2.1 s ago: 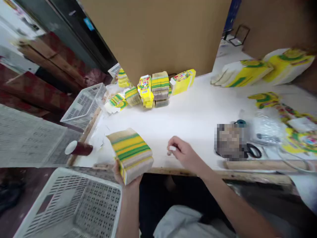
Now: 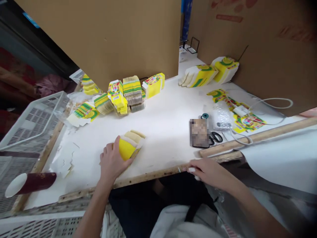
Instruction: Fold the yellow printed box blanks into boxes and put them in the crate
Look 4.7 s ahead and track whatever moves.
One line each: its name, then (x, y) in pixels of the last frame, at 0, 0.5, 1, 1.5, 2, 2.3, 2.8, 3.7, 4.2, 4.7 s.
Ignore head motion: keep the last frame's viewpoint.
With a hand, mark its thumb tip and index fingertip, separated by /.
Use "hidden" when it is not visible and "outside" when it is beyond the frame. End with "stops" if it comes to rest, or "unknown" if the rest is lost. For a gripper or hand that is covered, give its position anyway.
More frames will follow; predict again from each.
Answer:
stack of yellow printed box blanks: (130, 146) (129, 147) (129, 148) (129, 148) (126, 150) (125, 150) (130, 154) stops
small white hand tool: (191, 170) hidden hidden hidden hidden hidden (141, 153) (144, 148) (141, 150) (138, 152)
left hand: (133, 155)/(118, 137) (131, 156)/(120, 139) (131, 156)/(120, 139) (131, 157)/(120, 140) (130, 157)/(117, 143) (128, 158)/(114, 143) (131, 158)/(120, 144) stops
right hand: (190, 168)/(189, 173) (145, 144)/(138, 142) (144, 146)/(140, 144) (144, 146)/(143, 147) (138, 148)/(137, 145) (136, 160)/(131, 149) (144, 154)/(139, 153) (145, 152)/(142, 154) (144, 151)/(140, 151) (137, 155)/(137, 156)

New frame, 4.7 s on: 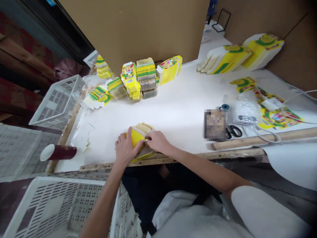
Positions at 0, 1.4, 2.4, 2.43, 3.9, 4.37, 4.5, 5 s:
right hand: (147, 140)/(148, 142) (152, 134)/(150, 135) (151, 134)/(149, 134) (151, 135)/(149, 134) (154, 132)/(148, 132) (154, 133)/(151, 135) (153, 133)/(149, 133) (146, 138)/(145, 140)

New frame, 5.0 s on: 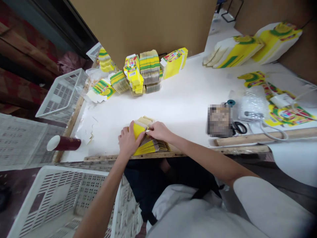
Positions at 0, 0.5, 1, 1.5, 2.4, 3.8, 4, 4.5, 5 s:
small white hand tool: (150, 129) (152, 134) (163, 142) (157, 137) (148, 131) hidden hidden (146, 126) hidden
right hand: (148, 132)/(147, 134) (152, 135)/(153, 130) (165, 142)/(160, 143) (157, 128)/(153, 128) (146, 132)/(146, 135) (152, 126)/(149, 125) (149, 125)/(147, 121) (144, 128)/(146, 131) (153, 124)/(148, 124)

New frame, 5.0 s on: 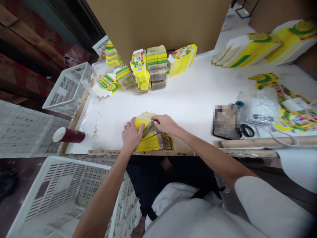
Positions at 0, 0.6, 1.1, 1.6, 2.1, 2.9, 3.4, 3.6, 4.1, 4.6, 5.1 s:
small white hand tool: hidden hidden hidden (148, 127) hidden hidden hidden hidden hidden (160, 125) (155, 126)
right hand: (157, 122)/(152, 121) (157, 120)/(151, 117) (156, 119)/(153, 119) (146, 129)/(147, 130) (163, 131)/(157, 132) (156, 118)/(152, 119) (154, 121)/(153, 118) (153, 120)/(153, 119) (151, 125)/(151, 126) (162, 126)/(155, 127) (157, 120)/(153, 120)

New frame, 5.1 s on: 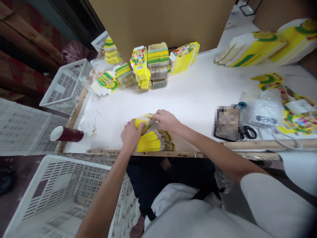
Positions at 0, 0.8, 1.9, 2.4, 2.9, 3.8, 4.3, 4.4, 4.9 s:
small white hand tool: (155, 126) (147, 127) hidden hidden hidden hidden hidden hidden hidden
right hand: (157, 120)/(153, 120) (147, 128)/(149, 129) (157, 120)/(153, 121) (151, 120)/(152, 118) (152, 120)/(150, 120) (156, 119)/(153, 121) (151, 119)/(151, 117) (150, 118)/(150, 117) (149, 119)/(145, 119)

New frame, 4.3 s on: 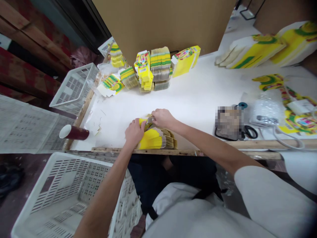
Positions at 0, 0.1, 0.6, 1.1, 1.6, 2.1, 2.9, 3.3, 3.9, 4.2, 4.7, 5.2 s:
small white hand tool: hidden hidden hidden hidden hidden hidden (146, 122) (153, 120) hidden hidden hidden hidden
right hand: (153, 119)/(153, 117) (152, 118)/(152, 117) (151, 119)/(147, 119) (153, 115)/(150, 113) (154, 117)/(152, 118) (156, 118)/(153, 116) (145, 124)/(146, 125) (160, 120)/(152, 120) (160, 116)/(154, 116) (159, 116)/(155, 117) (154, 118)/(154, 118) (150, 123)/(149, 126)

